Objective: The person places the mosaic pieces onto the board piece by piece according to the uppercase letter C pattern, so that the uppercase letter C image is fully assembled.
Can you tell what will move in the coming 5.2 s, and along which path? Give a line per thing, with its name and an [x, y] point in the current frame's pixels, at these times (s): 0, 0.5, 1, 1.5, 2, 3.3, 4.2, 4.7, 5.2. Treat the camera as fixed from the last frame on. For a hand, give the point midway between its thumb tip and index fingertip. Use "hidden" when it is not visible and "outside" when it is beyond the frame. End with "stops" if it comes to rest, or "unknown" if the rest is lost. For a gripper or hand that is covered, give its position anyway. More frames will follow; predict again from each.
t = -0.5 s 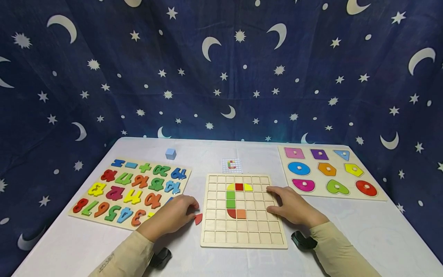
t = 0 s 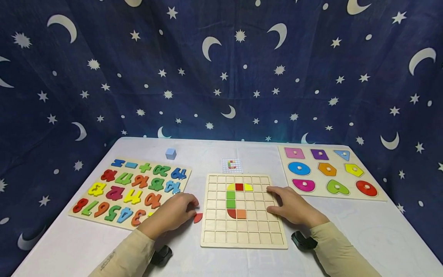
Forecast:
red quarter-circle mosaic piece: [198, 218] [198, 217] [198, 211] [212, 207] [231, 207] [247, 213] [251, 214] stops
left hand: [197, 212] [199, 219] [199, 213] [213, 209] [231, 210] [250, 214] stops

